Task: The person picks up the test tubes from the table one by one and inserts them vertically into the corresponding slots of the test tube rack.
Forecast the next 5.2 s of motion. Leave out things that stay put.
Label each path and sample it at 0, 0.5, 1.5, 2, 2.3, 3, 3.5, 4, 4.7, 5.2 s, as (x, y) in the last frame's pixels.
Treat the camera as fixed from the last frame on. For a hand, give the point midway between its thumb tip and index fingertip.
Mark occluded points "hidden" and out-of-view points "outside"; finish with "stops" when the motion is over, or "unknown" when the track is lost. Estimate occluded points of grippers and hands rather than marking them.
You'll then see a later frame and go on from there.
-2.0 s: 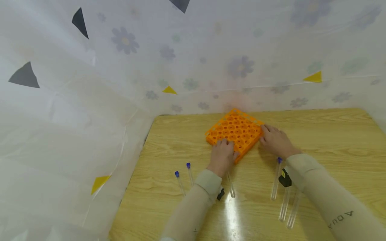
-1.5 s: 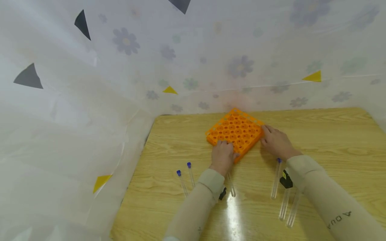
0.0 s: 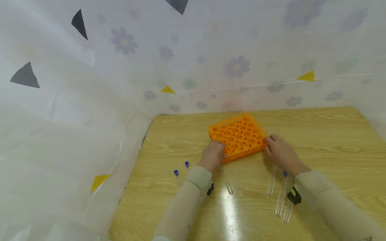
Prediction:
orange test tube rack: (238, 137) (240, 139) (242, 144) (243, 148) (243, 150) (243, 154) stops
clear test tube with blue cap: (289, 208) (289, 208) (289, 208) (289, 208) (289, 208) (289, 208) (289, 208) (289, 208) (289, 208) (287, 196)
left hand: (228, 152) (226, 152) (224, 154) (223, 157) (223, 158) (222, 163) stops
right hand: (267, 145) (268, 148) (269, 160) (270, 166) (270, 168) (270, 174) (270, 174) (279, 173) (299, 188) (297, 191)

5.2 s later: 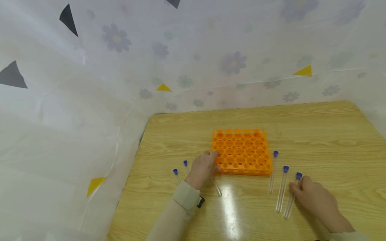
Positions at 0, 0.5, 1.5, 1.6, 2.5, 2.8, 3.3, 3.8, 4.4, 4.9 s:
clear test tube with blue cap: (293, 196) (294, 196) (303, 192) (304, 192) (294, 171) (291, 166) (282, 160) (274, 160) stops
right hand: (297, 188) (299, 189) (303, 180) (303, 178) (296, 164) (294, 159) (287, 155) (278, 156) (276, 157) (274, 158)

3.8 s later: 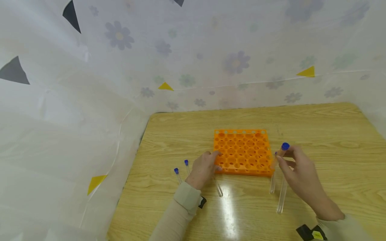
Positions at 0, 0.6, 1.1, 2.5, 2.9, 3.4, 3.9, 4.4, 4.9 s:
right hand: (281, 156) (278, 158) (276, 159) (274, 161) (274, 161) (283, 161) (289, 163) (287, 169) (285, 175)

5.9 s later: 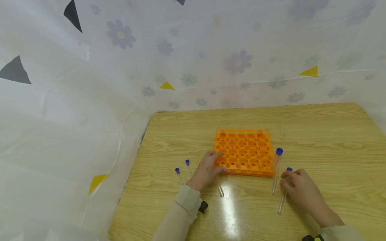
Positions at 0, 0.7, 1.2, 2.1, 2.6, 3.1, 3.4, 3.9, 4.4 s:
clear test tube with blue cap: (284, 191) (293, 192) (296, 187) (297, 177) (297, 168) (293, 161) (288, 156) (281, 149) (278, 147)
right hand: (284, 180) (289, 179) (293, 170) (293, 163) (292, 156) (290, 150) (288, 146) (286, 143) (283, 144)

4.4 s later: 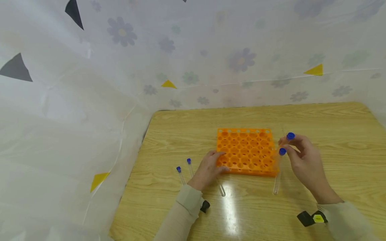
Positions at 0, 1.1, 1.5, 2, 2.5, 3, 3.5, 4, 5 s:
clear test tube with blue cap: (278, 175) (278, 175) (278, 175) (278, 175) (278, 175) (278, 175) (278, 175) (278, 174) (287, 175)
right hand: (286, 144) (280, 147) (280, 147) (280, 149) (284, 148) (286, 152) (284, 159) (282, 163) (282, 170)

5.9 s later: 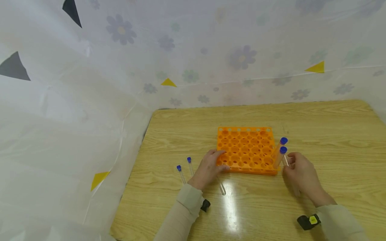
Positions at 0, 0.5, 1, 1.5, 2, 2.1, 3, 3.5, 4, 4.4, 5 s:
clear test tube with blue cap: (291, 173) (291, 172) (292, 168) (292, 160) (290, 155) (289, 153) (284, 139) (282, 134) (279, 135) (277, 137) (276, 139)
right hand: (289, 163) (288, 162) (289, 156) (290, 150) (290, 145) (290, 144) (288, 133) (287, 131) (283, 131) (282, 134) (280, 136)

